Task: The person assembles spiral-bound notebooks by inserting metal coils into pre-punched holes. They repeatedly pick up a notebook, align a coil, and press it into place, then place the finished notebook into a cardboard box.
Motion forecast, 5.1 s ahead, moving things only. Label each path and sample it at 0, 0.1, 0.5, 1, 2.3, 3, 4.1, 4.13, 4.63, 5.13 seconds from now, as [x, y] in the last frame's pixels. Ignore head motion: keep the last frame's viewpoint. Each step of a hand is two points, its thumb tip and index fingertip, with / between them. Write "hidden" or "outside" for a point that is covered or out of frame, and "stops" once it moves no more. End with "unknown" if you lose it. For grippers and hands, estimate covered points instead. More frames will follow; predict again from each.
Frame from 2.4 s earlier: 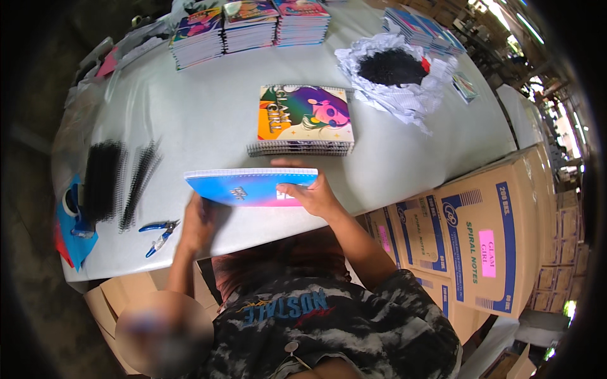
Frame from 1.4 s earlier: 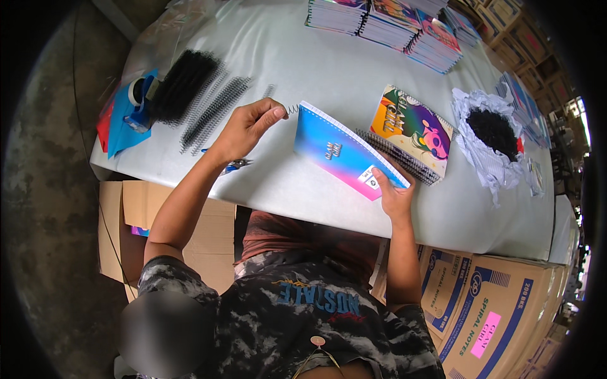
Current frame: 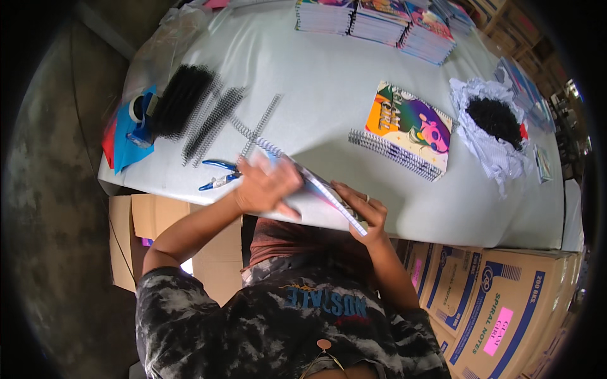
Glam Girl notebook: [321, 189] [314, 196] [322, 194] [313, 191] [322, 189] [300, 162] [303, 209] [304, 209] [420, 112] [406, 121]
black spiral coil: [249, 135] [254, 148] [252, 136] [279, 158] [264, 134] [288, 142] [346, 185] [347, 185] [407, 146] [394, 145]
left hand: [289, 209]/[275, 157] [288, 192]/[255, 136] [303, 231]/[296, 170] [302, 178]/[248, 107] [320, 224]/[302, 164] [324, 251]/[332, 194] [301, 170]/[303, 164] [300, 171]/[302, 164] [380, 111]/[369, 93] [360, 118]/[350, 105]
right hand: [337, 208]/[339, 187] [333, 211]/[333, 189] [334, 208]/[333, 188] [334, 203]/[333, 184] [330, 195]/[327, 176] [326, 194]/[326, 170] [314, 175]/[315, 166] [313, 176]/[314, 167] [447, 161]/[458, 162] [432, 160]/[450, 150]

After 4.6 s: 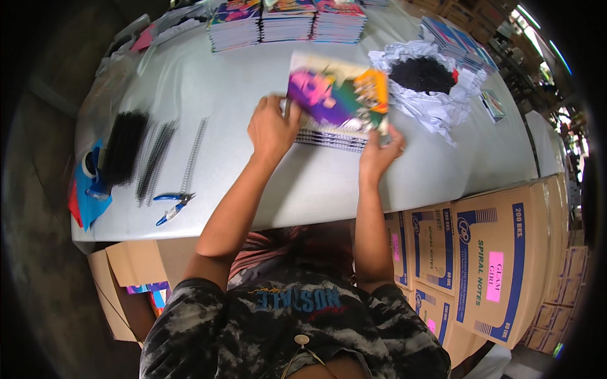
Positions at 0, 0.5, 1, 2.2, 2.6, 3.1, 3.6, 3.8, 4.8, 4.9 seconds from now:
Glam Girl notebook: [338, 93] [328, 106] stops
black spiral coil: [332, 130] [322, 133] stops
stack of unbound notebooks: hidden hidden [184, 307] [190, 306] [193, 305] [175, 317] [166, 139] [232, 80] [233, 89] [233, 89]
left hand: [293, 105]/[278, 93] [273, 118]/[262, 110] [156, 308]/[154, 310] [185, 293]/[184, 294] [183, 286]/[187, 296] [180, 318]/[163, 313] [142, 133]/[151, 126] [216, 67]/[220, 72] [153, 136]/[160, 129] [148, 139]/[138, 127]
right hand: [375, 130]/[388, 127] [361, 134]/[378, 118] [295, 176]/[308, 143] [261, 215]/[242, 185] [252, 219]/[237, 188] [251, 224]/[233, 195] [242, 212]/[240, 187] [285, 193]/[287, 168] [225, 99]/[220, 94] [226, 78]/[223, 70]

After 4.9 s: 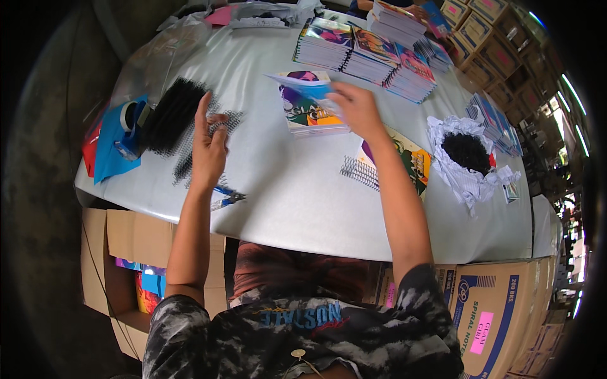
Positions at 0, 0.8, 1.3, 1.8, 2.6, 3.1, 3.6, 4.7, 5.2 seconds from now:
Glam Girl notebook: [308, 91] [345, 194] [346, 192] [346, 195] [334, 212] [322, 226] [324, 224] [310, 208] [303, 198]
black spiral coil: [264, 155] [259, 143] [290, 156] [282, 148] [271, 165] [262, 179] [262, 169] [286, 180] [290, 179]
left hand: [230, 119]/[220, 101] [275, 144]/[280, 146] [297, 154]/[286, 174] [302, 159]/[299, 154] [296, 183]/[297, 131] [288, 224]/[251, 163] [300, 258]/[301, 210] [315, 278]/[338, 247] [332, 279]/[345, 223]
right hand: [328, 97]/[326, 88] [370, 208]/[372, 194] [371, 205]/[373, 194] [371, 211]/[375, 197] [351, 228]/[352, 211] [342, 235]/[342, 220] [339, 230]/[339, 215] [328, 224]/[331, 204] [319, 232]/[323, 210]

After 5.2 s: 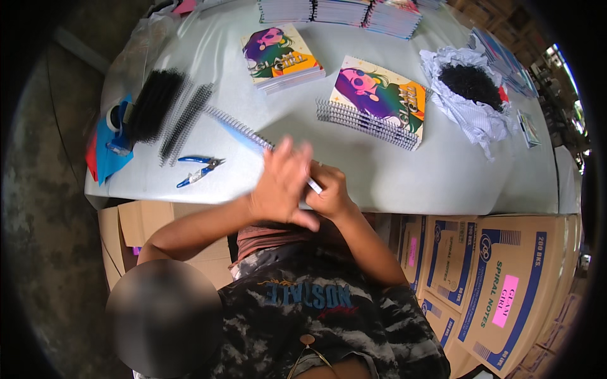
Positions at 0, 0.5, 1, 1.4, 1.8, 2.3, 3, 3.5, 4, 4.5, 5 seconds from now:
Glam Girl notebook: [266, 150] [296, 181] [318, 189] [340, 176] [394, 78] [380, 93] stops
black spiral coil: [249, 133] [219, 130] [330, 138] [370, 154] [399, 40] [390, 67] stops
Glam Girl notebook: [279, 53] [279, 53] [279, 53] [279, 53] [279, 53] [272, 58] [289, 152] [293, 150] [297, 139] [300, 137] [295, 146]
black spiral coil: hidden hidden hidden hidden hidden hidden hidden [195, 111] [202, 111] [230, 119] [217, 119]
left hand: [314, 236]/[309, 169] [316, 222]/[306, 160] [292, 128]/[298, 124] [330, 131]/[336, 118] [349, 58]/[338, 50] [261, 95]/[264, 82] [256, 155]/[256, 136] [203, 113]/[193, 106] [208, 112]/[199, 108] [236, 113]/[235, 124] [233, 125]/[231, 111]
right hand: [292, 185]/[288, 158] [285, 185]/[283, 152] [325, 141]/[325, 139] [346, 149]/[358, 140] [440, 118]/[443, 106] [406, 124]/[436, 115] [322, 166]/[323, 157] [325, 161]/[322, 145] [333, 150]/[332, 132] [335, 147]/[334, 130] [333, 156]/[329, 139]

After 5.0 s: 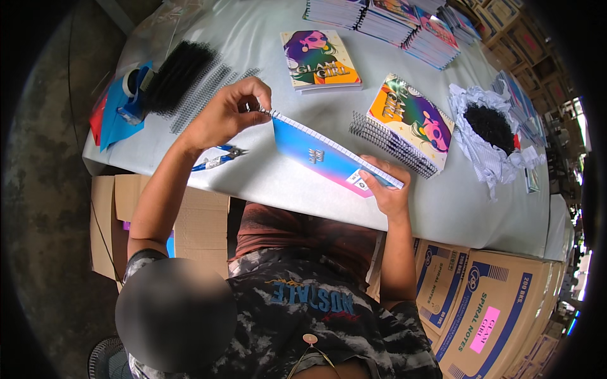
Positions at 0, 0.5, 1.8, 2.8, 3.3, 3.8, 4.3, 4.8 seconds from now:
Glam Girl notebook: [330, 155] [329, 161] [321, 190] [320, 174] [294, 139] [343, 134] [325, 177] [435, 89]
black spiral coil: [256, 110] [269, 117] [278, 149] [286, 132] [286, 127] [338, 143] [359, 148] [443, 147]
left hand: [273, 120]/[272, 105] [269, 133]/[278, 97] [293, 189]/[269, 124] [313, 222]/[324, 184] [323, 235]/[339, 170] [325, 187]/[320, 134] [323, 129]/[326, 121] [385, 93]/[353, 78]
right hand: [363, 172]/[362, 156] [358, 176]/[355, 159] [334, 196]/[333, 178] [330, 183]/[336, 158] [321, 187]/[325, 158] [325, 204]/[355, 130] [332, 145]/[347, 138] [488, 139]/[503, 133]

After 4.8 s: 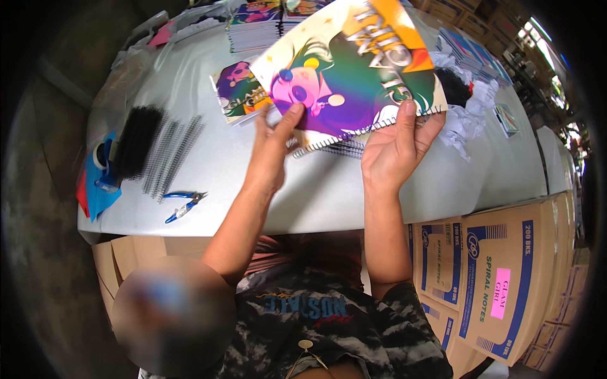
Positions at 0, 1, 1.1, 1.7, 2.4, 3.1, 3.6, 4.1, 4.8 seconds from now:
Glam Girl notebook: [346, 76] [354, 113] stops
black spiral coil: [365, 130] [343, 139] stops
Glam Girl notebook: [238, 88] [238, 88] [238, 88] [236, 91] [274, 184] [261, 167] stops
black spiral coil: hidden hidden hidden hidden hidden [183, 146] [171, 139] [200, 146] [195, 143]
left hand: [293, 102]/[270, 98] [280, 96]/[273, 93] [274, 97]/[264, 86] [224, 119]/[224, 111] [250, 197]/[252, 182] [195, 151]/[183, 145] [178, 138]/[172, 137] [199, 146]/[203, 160] [207, 153]/[205, 140]
right hand: [409, 101]/[427, 87] [406, 154]/[403, 140] [408, 155]/[406, 140] [276, 159]/[273, 130] [313, 175]/[320, 157] [298, 172]/[297, 159] [299, 164]/[298, 144] [300, 163]/[298, 147] [298, 167]/[295, 156]

